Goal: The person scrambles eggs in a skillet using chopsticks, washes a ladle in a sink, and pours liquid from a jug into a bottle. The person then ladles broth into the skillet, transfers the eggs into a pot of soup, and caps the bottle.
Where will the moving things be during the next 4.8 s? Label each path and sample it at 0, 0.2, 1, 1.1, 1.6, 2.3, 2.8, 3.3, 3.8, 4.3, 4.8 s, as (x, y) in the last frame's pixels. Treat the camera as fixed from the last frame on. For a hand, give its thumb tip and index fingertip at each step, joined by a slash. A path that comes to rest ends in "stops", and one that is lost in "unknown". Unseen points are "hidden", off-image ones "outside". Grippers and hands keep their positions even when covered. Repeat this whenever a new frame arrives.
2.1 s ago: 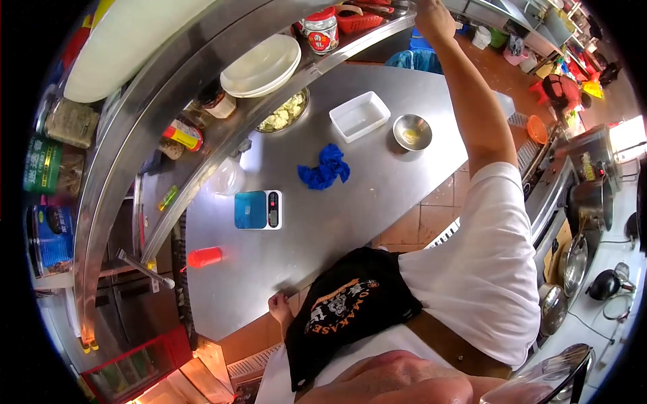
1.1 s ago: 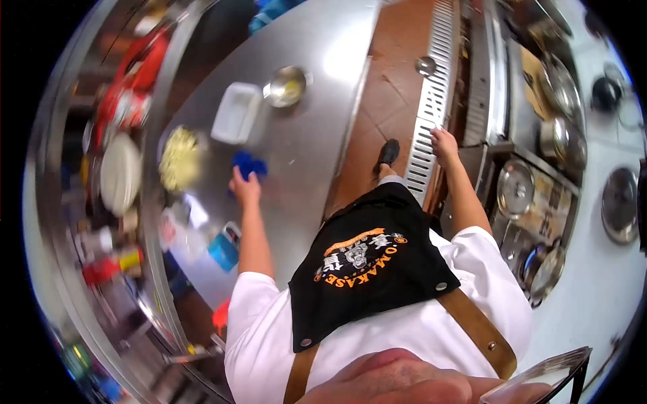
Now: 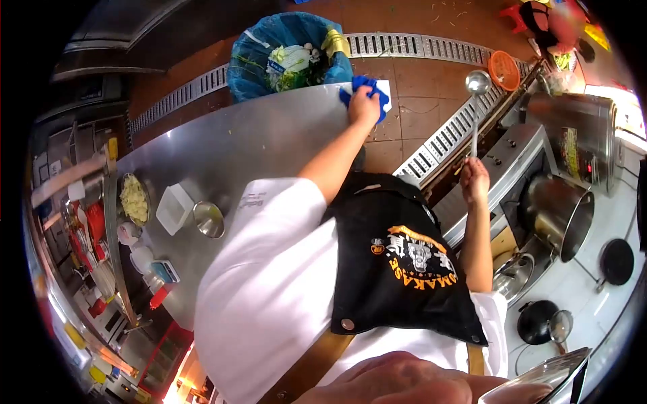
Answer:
steel ladle: (476, 113) (496, 77) hidden hidden hidden hidden hidden hidden hidden hidden (568, 21)
blue cloth: (366, 97) (380, 78) (256, 160) stops
left hand: (377, 94)/(370, 90) (379, 72)/(373, 67) outside outside unknown
right hand: (473, 158)/(468, 161) (496, 115)/(492, 118) outside unknown

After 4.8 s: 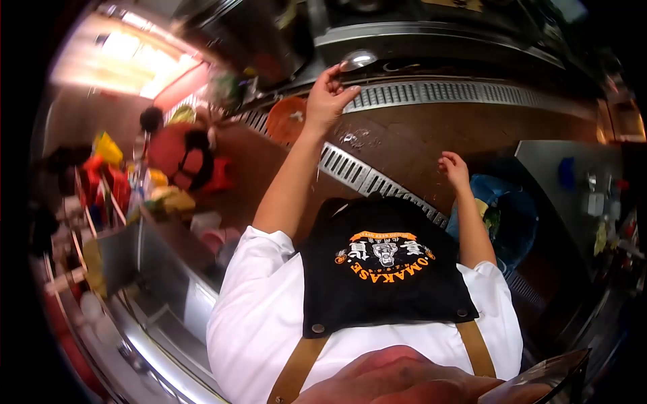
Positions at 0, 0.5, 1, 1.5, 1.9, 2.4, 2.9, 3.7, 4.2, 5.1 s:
steel ladle: (345, 73) outside (528, 0) (573, 31) (587, 37) hidden (561, 10) (572, 10) (579, 20) (582, 26)
left hand: (359, 91)/(345, 68) (454, 6)/outside (516, 7)/(516, 9) (549, 39)/(551, 42) (573, 48)/(574, 50) (528, 76)/(527, 78) (555, 77)/(555, 78) (571, 104)/(571, 106) (575, 108)/(577, 110) (578, 107)/(576, 108)
right hand: (444, 157)/(442, 153) (484, 147)/(484, 145) (528, 78)/(528, 77) (577, 59)/(572, 57) (593, 67)/(590, 64) (576, 23)/(575, 20) (560, 13)/(557, 11) unknown

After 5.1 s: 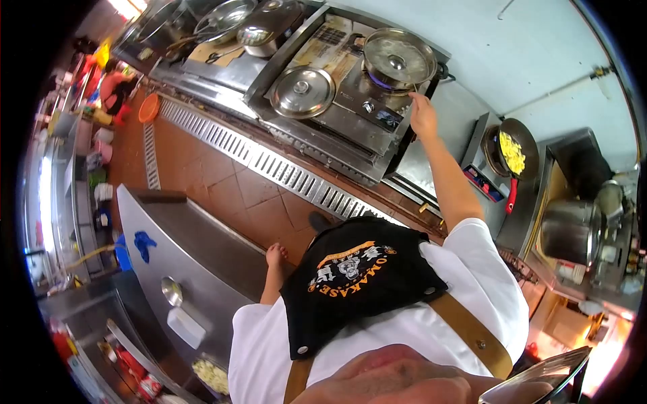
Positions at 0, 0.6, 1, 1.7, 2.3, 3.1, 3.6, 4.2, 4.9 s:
steel ladle: (405, 78) (393, 107) (257, 299) (260, 354) (263, 343) (285, 349) stops
long wooden chopsticks: hidden hidden hidden hidden hidden (541, 224) (537, 226) (507, 213) (551, 186)
left hand: (278, 242)/(279, 241) (312, 292)/(312, 290) (292, 312)/(294, 306) (288, 347)/(283, 345) (288, 344)/(284, 344) (402, 246)/(397, 241) (483, 238)/(482, 233) (522, 215)/(520, 222) (420, 248)/(421, 250)
right hand: (417, 100)/(414, 94) (413, 108)/(405, 104) (298, 278)/(292, 278) (320, 316)/(311, 310) (472, 246)/(470, 244) (527, 249)/(531, 249) (523, 248)/(524, 248) (538, 247)/(537, 237) (561, 189)/(557, 188)

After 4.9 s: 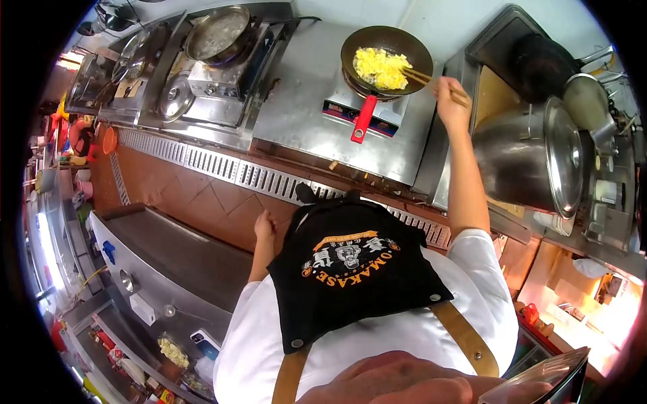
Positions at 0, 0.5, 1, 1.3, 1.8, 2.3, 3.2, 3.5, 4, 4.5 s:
long wooden chopsticks: (435, 85) (432, 80) (400, 74) (443, 80) (429, 87) (421, 95) (441, 79) (427, 97) (461, 117) (474, 106)
black skillet with red handle: (385, 64) (385, 64) (385, 64) (386, 63) (387, 64) (385, 65) (385, 64) (385, 64) (382, 84) (391, 73)
left hand: (266, 210)/(270, 212) (261, 235)/(265, 237) (324, 151)/(327, 155) (369, 115)/(371, 120) (377, 119)/(374, 123) (375, 118)/(373, 122) (376, 117)/(373, 122) (376, 118)/(373, 123) (369, 142)/(366, 147) (380, 130)/(376, 137)
right hand: (442, 80)/(439, 82) (441, 79)/(438, 76) (412, 71)/(406, 70) (454, 78)/(449, 78) (432, 86)/(430, 83) (435, 91)/(428, 91) (458, 75)/(451, 75) (439, 93)/(432, 92) (497, 124)/(485, 120) (516, 127)/(503, 119)

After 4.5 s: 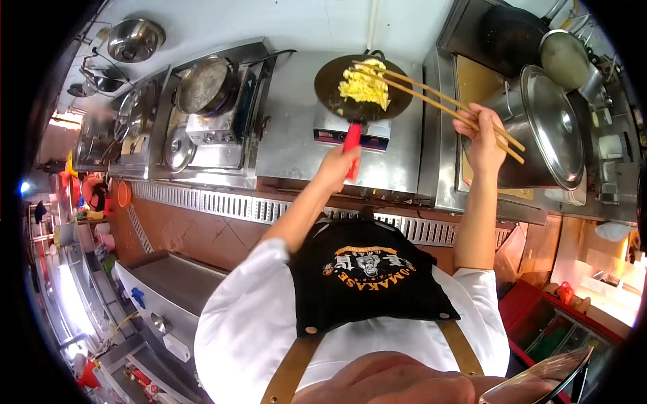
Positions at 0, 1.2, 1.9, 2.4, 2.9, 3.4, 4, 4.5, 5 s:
long wooden chopsticks: (441, 103) (416, 96) (394, 87) (382, 77) (405, 74) (437, 112) (459, 138) hidden hidden
left hand: (359, 149)/(357, 158) (353, 139)/(351, 143) (298, 187)/(304, 191) (286, 266)/(284, 266) (274, 245)/(278, 247) (287, 254)/(290, 257) (289, 259)/(292, 260) (315, 315)/(316, 315) (384, 322)/(383, 320)
right hand: (485, 112)/(471, 107) (422, 91)/(418, 93) (399, 80)/(395, 80) (394, 71)/(388, 72) (411, 71)/(406, 72) (461, 113)/(451, 112) (467, 155)/(466, 148) (450, 183)/(444, 168) (386, 215)/(384, 212)

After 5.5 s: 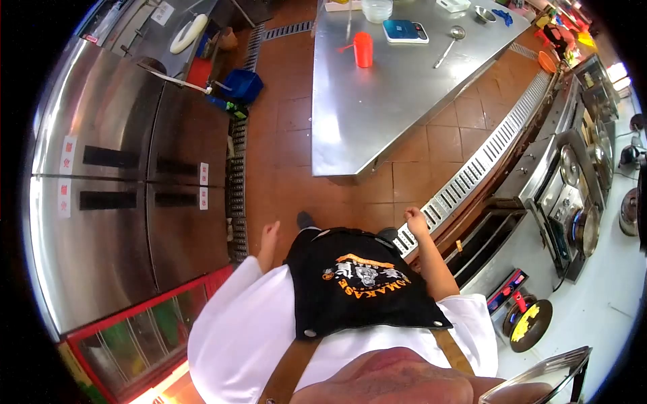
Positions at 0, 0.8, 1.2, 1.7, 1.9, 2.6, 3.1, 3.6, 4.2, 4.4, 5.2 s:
left hand: (277, 222)/(278, 226) (221, 186)/(222, 190) (216, 140)/(216, 143) (225, 43)/(226, 45) (226, 9)/(227, 10) (244, 21)/(246, 23) outside outside outside outside outside
right hand: (406, 213)/(407, 211) (277, 137)/(279, 135) (246, 41)/(249, 41) (298, 23)/(298, 25) outside outside outside outside outside outside outside

